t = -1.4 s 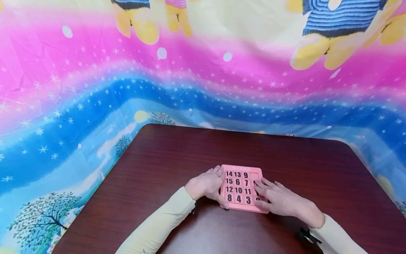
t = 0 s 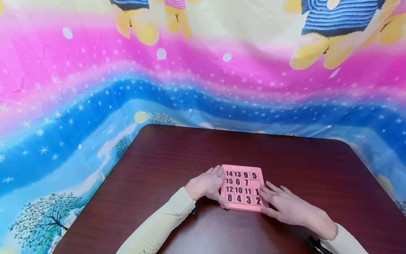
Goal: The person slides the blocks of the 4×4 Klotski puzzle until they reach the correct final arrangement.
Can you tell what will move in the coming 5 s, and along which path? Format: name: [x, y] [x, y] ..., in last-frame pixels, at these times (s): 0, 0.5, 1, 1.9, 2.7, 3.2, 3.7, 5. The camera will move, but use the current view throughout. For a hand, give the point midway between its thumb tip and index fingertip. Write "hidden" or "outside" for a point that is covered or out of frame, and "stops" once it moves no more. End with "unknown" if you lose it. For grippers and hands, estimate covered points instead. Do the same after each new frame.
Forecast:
pink tile 1: [257, 192] [257, 192] [256, 184] stops
pink tile 2: [258, 201] [258, 201] [258, 201] [258, 201] [257, 192] stops
right hand: [261, 202] [260, 203] [259, 195] [260, 216] [259, 205] [250, 214] [257, 215] [241, 212]

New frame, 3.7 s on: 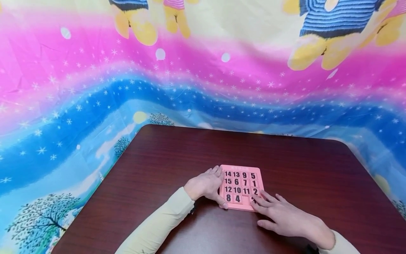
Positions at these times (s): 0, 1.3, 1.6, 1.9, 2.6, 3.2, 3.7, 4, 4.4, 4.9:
pink tile 4: [237, 199] [237, 198] [239, 199] [246, 199] hidden hidden hidden hidden hidden hidden
pink tile 8: [228, 198] [228, 198] [228, 198] [228, 198] [228, 198] [233, 198] [238, 199] stops
right hand: [255, 215] [240, 212] [241, 212] [247, 212] [236, 211] [238, 210] [243, 210] [237, 202] [233, 200] [233, 209]

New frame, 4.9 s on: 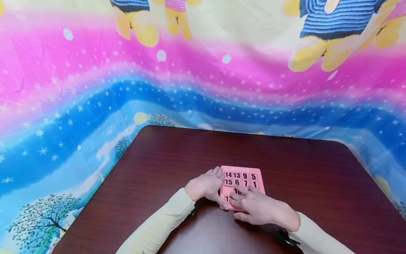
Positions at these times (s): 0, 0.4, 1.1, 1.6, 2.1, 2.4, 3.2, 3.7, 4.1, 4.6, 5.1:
pink tile 15: [228, 182] [228, 182] [228, 182] [229, 190] stops
right hand: [234, 209] [234, 205] [232, 193] [233, 206] [232, 186] unknown

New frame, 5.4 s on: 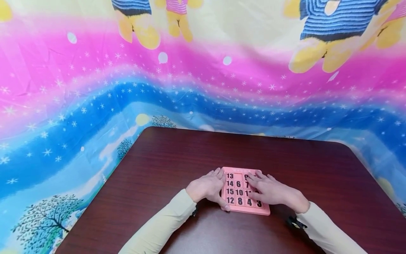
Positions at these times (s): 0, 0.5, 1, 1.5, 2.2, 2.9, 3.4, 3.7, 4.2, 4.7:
pink tile 5: [255, 178] [255, 178] [255, 178] [255, 178] [253, 178] [247, 177] stops
pink tile 1: [256, 186] [256, 186] [256, 186] [256, 186] [256, 186] [256, 186] [257, 186] [256, 183] [256, 178] [255, 178]
right hand: [250, 187] [242, 186] [244, 184] [259, 186] [257, 189] [257, 189] [259, 197] [259, 194] [256, 187] [258, 195]

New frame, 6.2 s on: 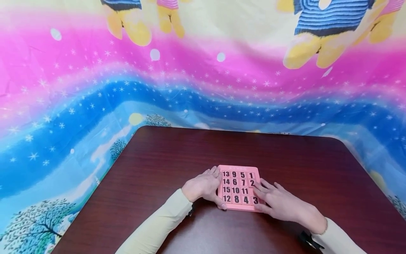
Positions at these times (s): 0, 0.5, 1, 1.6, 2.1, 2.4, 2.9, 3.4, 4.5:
pink tile 3: [256, 200] [256, 200] [254, 195] [254, 191] stops
pink tile 4: [246, 200] [246, 200] [246, 200] [246, 200] [246, 199] [250, 200] [255, 200] hidden hidden
right hand: [256, 199] [259, 216] [258, 211] [252, 211] [248, 216] [252, 217] [257, 215] [242, 214] [243, 213]

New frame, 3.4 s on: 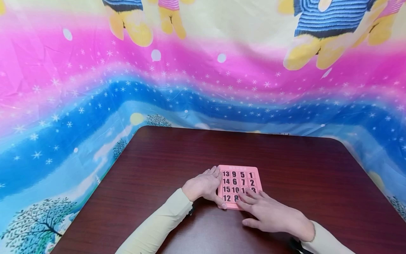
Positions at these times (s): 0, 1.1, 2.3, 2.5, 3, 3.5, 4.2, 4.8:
pink tile 12: [226, 198] [226, 198] [226, 198] [229, 198] [236, 198] [236, 200] hidden hidden
right hand: [242, 213] [243, 213] [232, 212] [234, 211] [241, 209] [232, 200] [230, 205] [230, 206]

